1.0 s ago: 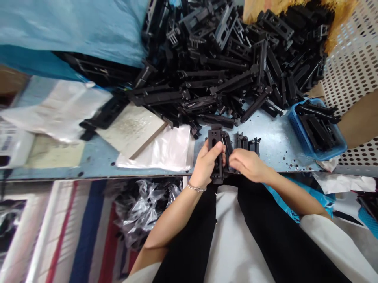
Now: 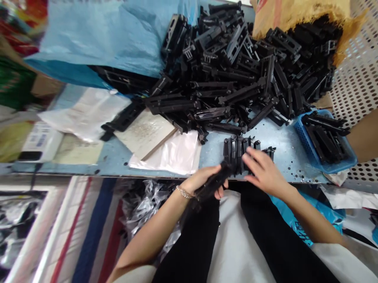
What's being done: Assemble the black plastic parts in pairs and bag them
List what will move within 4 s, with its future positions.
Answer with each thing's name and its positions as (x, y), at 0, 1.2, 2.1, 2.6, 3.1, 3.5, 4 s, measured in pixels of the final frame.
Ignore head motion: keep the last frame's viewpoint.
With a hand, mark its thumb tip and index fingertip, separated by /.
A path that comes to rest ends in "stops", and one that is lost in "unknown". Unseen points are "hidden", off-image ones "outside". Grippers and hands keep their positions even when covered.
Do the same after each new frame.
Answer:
black plastic part pair: (211, 186) (183, 124) (191, 150) (155, 178) hidden hidden hidden
black plastic part pair: (230, 153) (230, 153) (230, 153) (230, 153) (220, 160) (214, 139) (188, 126)
clear plastic bag: hidden (180, 158) (184, 149) (152, 174) hidden hidden hidden
clear plastic bag: hidden hidden hidden hidden hidden (186, 149) (182, 157)
left hand: (222, 162)/(227, 181) (173, 157)/(179, 156) (177, 184)/(188, 169) (163, 209)/(168, 193) unknown
right hand: (247, 172)/(242, 158) (188, 138)/(186, 142) (199, 160)/(199, 164) (192, 195)/(181, 182) (225, 148)/(217, 148) (215, 150)/(215, 147) (188, 143)/(192, 145)

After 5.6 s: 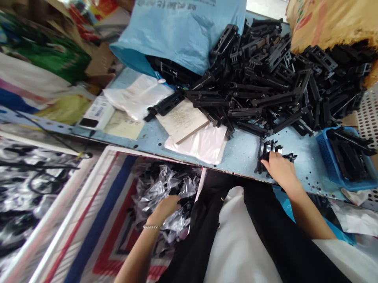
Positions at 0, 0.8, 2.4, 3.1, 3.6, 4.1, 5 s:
black plastic part pair: (265, 157) (242, 138) hidden hidden hidden hidden hidden
black plastic part pair: (278, 150) (278, 150) (276, 159) (258, 149) (243, 141) (220, 152) (216, 146)
clear plastic bag: hidden (212, 143) (187, 186) hidden hidden hidden hidden
left hand: (184, 198)/(183, 201) (207, 141)/(209, 141) (192, 189)/(192, 191) (209, 143)/(207, 147) (210, 144)/(209, 146) (198, 142)/(202, 142) (214, 167)/(228, 148)
right hand: (265, 159)/(269, 155) (240, 149)/(237, 149) (274, 167)/(280, 164) (267, 158)/(267, 151) (255, 150)/(254, 145) (226, 159)/(229, 162) (225, 155)/(227, 158)

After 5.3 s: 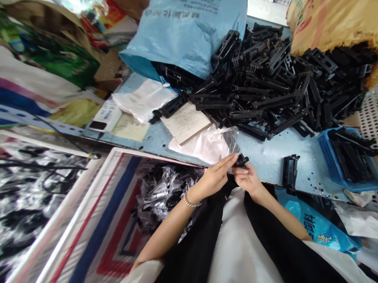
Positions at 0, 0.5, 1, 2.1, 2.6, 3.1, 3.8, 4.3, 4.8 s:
black plastic part pair: (236, 153) (214, 168) hidden hidden hidden hidden hidden hidden hidden
black plastic part pair: (290, 172) (290, 172) (290, 172) (230, 120) (233, 122) (228, 122) (226, 160) (218, 153) hidden
clear plastic bag: (230, 142) (212, 165) (178, 221) hidden hidden hidden hidden hidden hidden
left hand: (225, 173)/(239, 158) (204, 195)/(215, 192) (188, 214)/(178, 219) (208, 144)/(210, 145) (215, 146)/(209, 142) (197, 144)/(207, 139) (207, 161)/(219, 143) (216, 185)/(234, 171) unknown
right hand: (235, 159)/(232, 166) (240, 188)/(230, 176) (301, 168)/(289, 154) (228, 136)/(226, 137) (230, 138)/(231, 140) (228, 143)/(229, 144) (228, 166)/(225, 169) (222, 173)/(221, 173) (258, 140)/(257, 139)

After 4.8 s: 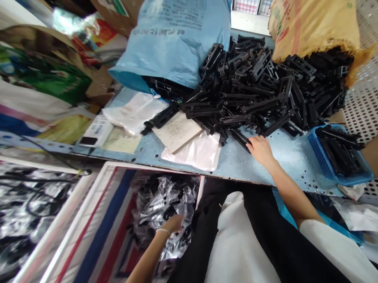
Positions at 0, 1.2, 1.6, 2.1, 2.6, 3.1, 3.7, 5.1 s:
black plastic part pair: (241, 140) (250, 155) (247, 155) (253, 154) (261, 153) (273, 151) stops
black plastic part pair: hidden (279, 124) (277, 127) (255, 149) (248, 151) (228, 156) hidden (250, 158)
black plastic part pair: hidden hidden hidden hidden hidden hidden (256, 148) (233, 157)
right hand: (249, 143)/(248, 142) (243, 181)/(247, 181) (277, 131)/(269, 128) (267, 159)/(258, 155) (256, 152)/(254, 159) (257, 147)/(255, 145) (264, 158)/(262, 152) (263, 114)/(256, 111)

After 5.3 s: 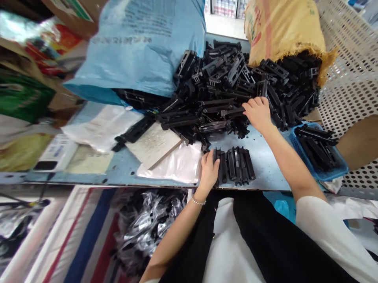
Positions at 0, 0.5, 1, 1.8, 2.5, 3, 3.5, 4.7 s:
black plastic part pair: (220, 166) hidden hidden (238, 162) stops
black plastic part pair: (236, 112) (231, 166) (227, 164) (208, 170) (224, 165) (224, 164) stops
black plastic part pair: hidden hidden hidden (215, 130) (215, 129) (216, 163) (211, 166) (208, 144)
left hand: (217, 160)/(213, 150) (230, 156)/(231, 147) (231, 168)/(226, 152) (210, 163)/(207, 155) (222, 156)/(219, 148) (223, 161)/(224, 161) (215, 159)/(218, 160) (186, 163)/(185, 168)
right hand: (245, 110)/(241, 107) (231, 164)/(228, 175) (233, 159)/(235, 158) (216, 191)/(223, 191) (223, 134)/(219, 125) (228, 154)/(227, 149) (214, 190)/(220, 186) (211, 162)/(212, 158)

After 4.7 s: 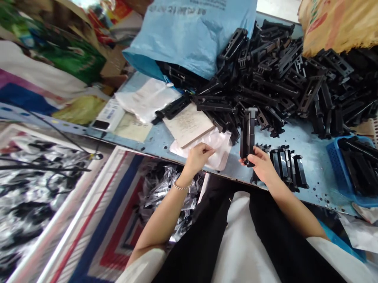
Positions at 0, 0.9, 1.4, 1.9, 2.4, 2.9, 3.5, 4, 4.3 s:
black plastic part pair: (263, 153) (263, 153) (263, 153) (263, 153) (260, 165) (251, 165) (229, 145) (217, 157) (168, 183)
black plastic part pair: (248, 137) (229, 144) (226, 159) (212, 164) hidden hidden hidden hidden hidden
clear plastic bag: (217, 149) (212, 148) (211, 156) (209, 159) (171, 190) hidden hidden hidden hidden
clear plastic bag: hidden hidden hidden hidden hidden (218, 148) (212, 148) (216, 151) (165, 176)
left hand: (215, 150)/(213, 154) (199, 150)/(209, 140) (205, 164)/(210, 146) (214, 192)/(231, 179) (163, 195)/(166, 196) (218, 147)/(217, 151) (198, 146)/(208, 137) (228, 183)/(242, 168) (178, 199)/(185, 188)
right hand: (246, 156)/(244, 152) (235, 157)/(228, 160) (235, 161)/(223, 171) (217, 195)/(215, 175) (261, 172)/(268, 169) (256, 172)/(255, 168) (230, 158)/(231, 158) (226, 169)/(226, 166) (255, 171)/(254, 165)

